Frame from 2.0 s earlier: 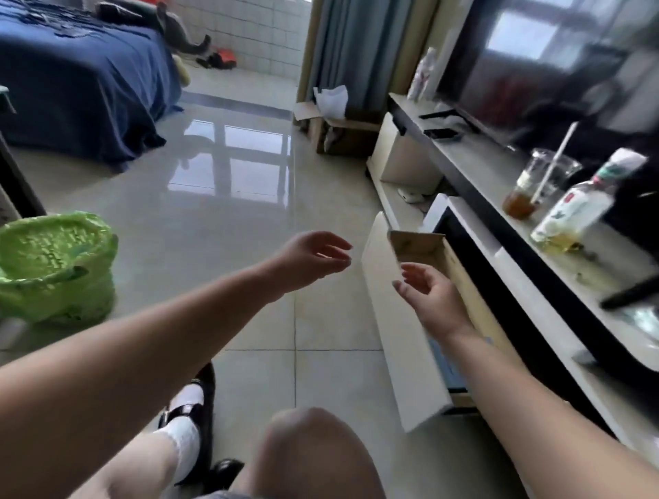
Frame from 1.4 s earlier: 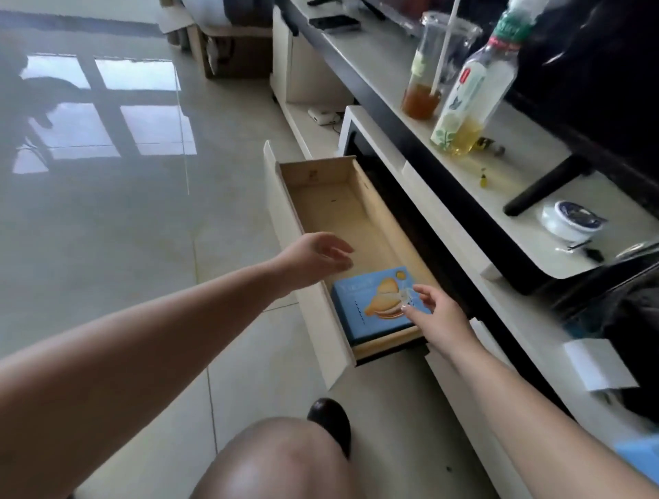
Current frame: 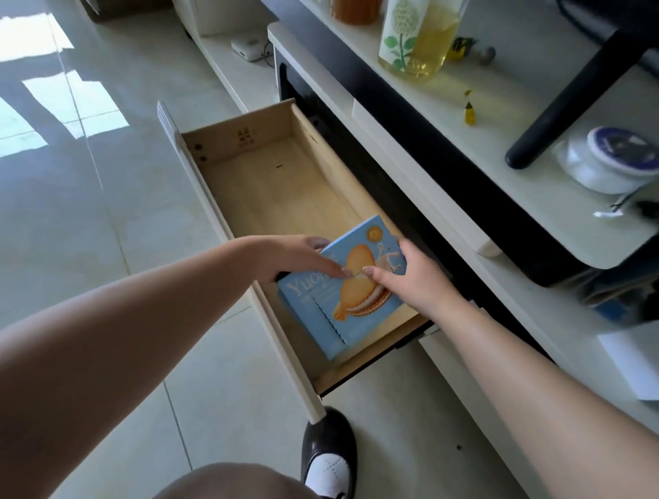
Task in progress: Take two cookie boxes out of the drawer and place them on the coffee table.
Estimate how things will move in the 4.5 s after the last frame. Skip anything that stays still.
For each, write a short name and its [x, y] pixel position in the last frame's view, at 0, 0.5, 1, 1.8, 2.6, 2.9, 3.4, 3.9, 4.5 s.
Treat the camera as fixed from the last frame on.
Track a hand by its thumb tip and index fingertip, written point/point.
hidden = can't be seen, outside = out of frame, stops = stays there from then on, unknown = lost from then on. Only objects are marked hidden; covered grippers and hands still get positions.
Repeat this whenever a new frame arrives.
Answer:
blue cookie box: [348, 285] [259, 227] outside hidden hidden hidden hidden hidden hidden
blue cookie box: hidden [210, 345] outside hidden hidden hidden hidden hidden hidden
left hand: [349, 276]/[346, 267] [230, 232]/[250, 243] unknown
right hand: [361, 269]/[374, 242] [304, 228]/[297, 222] outside unknown

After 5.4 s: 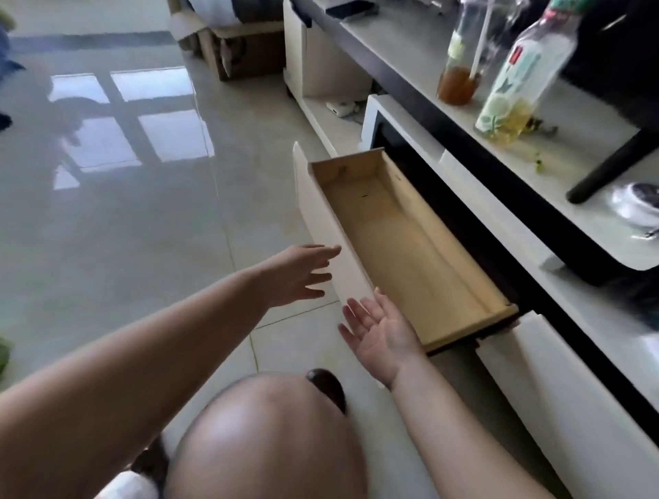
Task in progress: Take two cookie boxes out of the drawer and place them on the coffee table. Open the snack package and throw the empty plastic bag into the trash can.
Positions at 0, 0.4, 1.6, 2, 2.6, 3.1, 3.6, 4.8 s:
wooden drawer with white front: [396, 252] [404, 248] [444, 217] [447, 213] [443, 211] hidden hidden hidden
left hand: [342, 249]/[339, 251] [359, 242]/[355, 251] [453, 220]/[430, 228] [453, 230]/[457, 223] [342, 197]/[345, 180] outside unknown
right hand: [371, 291]/[355, 293] [357, 286]/[354, 285] [445, 258]/[440, 253] [469, 249]/[466, 247] [367, 207]/[368, 191] outside outside unknown

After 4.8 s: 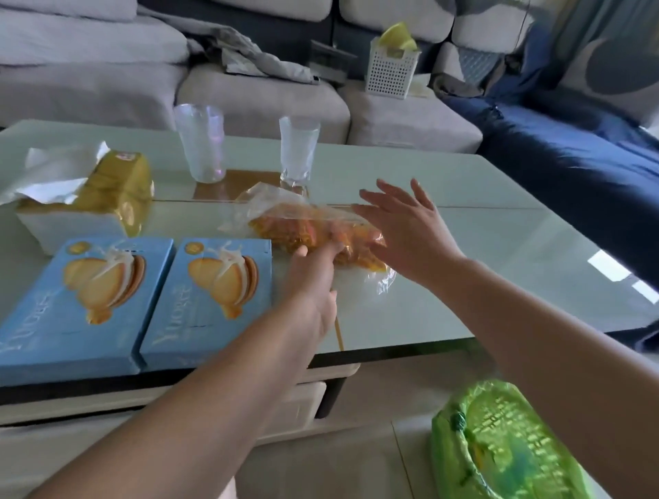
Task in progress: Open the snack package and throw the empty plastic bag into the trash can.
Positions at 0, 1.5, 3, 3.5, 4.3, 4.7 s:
clear plastic bag: [314, 233] [459, 225] [543, 187] [526, 167] [490, 140] [460, 137]
orange snack pack: [317, 235] [450, 228] [482, 203] [449, 185] [421, 74] [429, 91]
left hand: [343, 240]/[312, 241] [411, 218]/[418, 215] [524, 165]/[486, 164] [430, 146]/[432, 135] [445, 5]/[444, 16] outside/[446, 3]
right hand: [363, 238]/[354, 200] [595, 240]/[592, 225] [470, 219]/[473, 164] [569, 204]/[640, 147] [539, 237]/[534, 232] [516, 241]/[516, 244]

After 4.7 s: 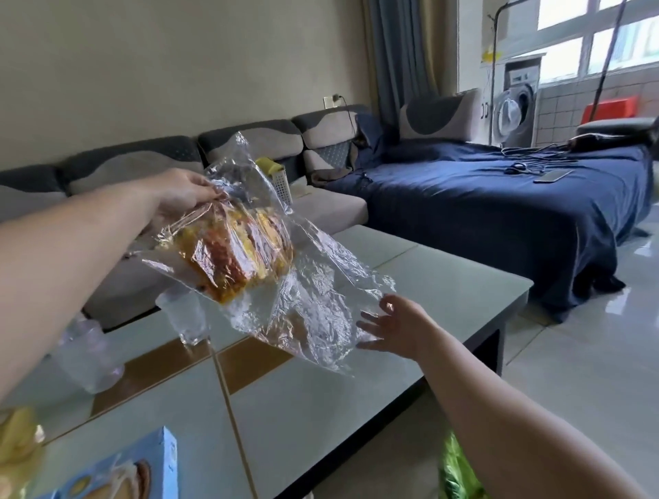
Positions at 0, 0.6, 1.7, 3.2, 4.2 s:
clear plastic bag: [276, 262] [249, 242] [211, 223] [336, 383] [335, 400]
orange snack pack: [232, 248] [287, 302] [355, 306] [353, 315] [353, 315]
left hand: [219, 191]/[216, 191] [212, 172]/[220, 179] [140, 139]/[151, 142] [254, 394]/[264, 383] [228, 380]/[233, 375]
right hand: [377, 303]/[375, 307] [354, 281]/[332, 297] [358, 297]/[385, 292] [419, 334]/[407, 333] [423, 336]/[420, 341]

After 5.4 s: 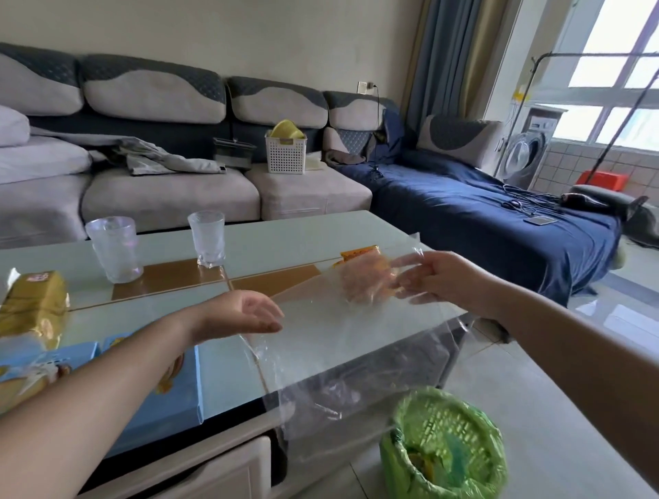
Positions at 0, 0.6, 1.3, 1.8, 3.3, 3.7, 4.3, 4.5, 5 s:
clear plastic bag: [355, 345] [353, 284] [377, 304] [384, 308] [395, 287] [440, 320] [488, 409] [464, 404] [450, 421]
left hand: [284, 331]/[284, 318] [325, 287]/[320, 283] [337, 301]/[338, 289] [315, 294]/[333, 285] [378, 307]/[366, 285] [404, 324]/[383, 293] [471, 412]/[458, 376] [454, 402]/[432, 362] [438, 400]/[420, 383]
right hand: [406, 284]/[392, 270] [430, 252]/[472, 205] [427, 298]/[414, 270] [431, 304]/[417, 286] [421, 278]/[391, 283] [465, 331]/[449, 310] [502, 433]/[506, 424] [473, 423]/[476, 419] [467, 423]/[487, 390]

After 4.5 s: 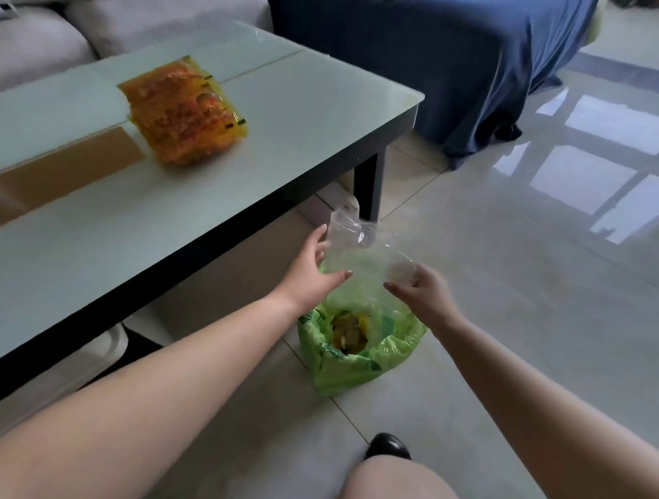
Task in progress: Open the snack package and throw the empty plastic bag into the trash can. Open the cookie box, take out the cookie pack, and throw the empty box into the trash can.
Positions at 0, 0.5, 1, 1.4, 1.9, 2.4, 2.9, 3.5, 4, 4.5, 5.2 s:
clear plastic bag: [369, 265] [363, 285] [360, 298] [332, 314] hidden hidden hidden hidden hidden hidden hidden
left hand: [351, 270]/[325, 224] [346, 266]/[327, 250] [345, 267]/[324, 245] [297, 289]/[303, 281] outside outside outside outside outside outside outside
right hand: [384, 283]/[389, 276] [380, 283]/[406, 237] [379, 292]/[389, 257] [345, 269]/[342, 255] outside outside outside outside/[91, 186] [1, 187]/[66, 137] outside outside

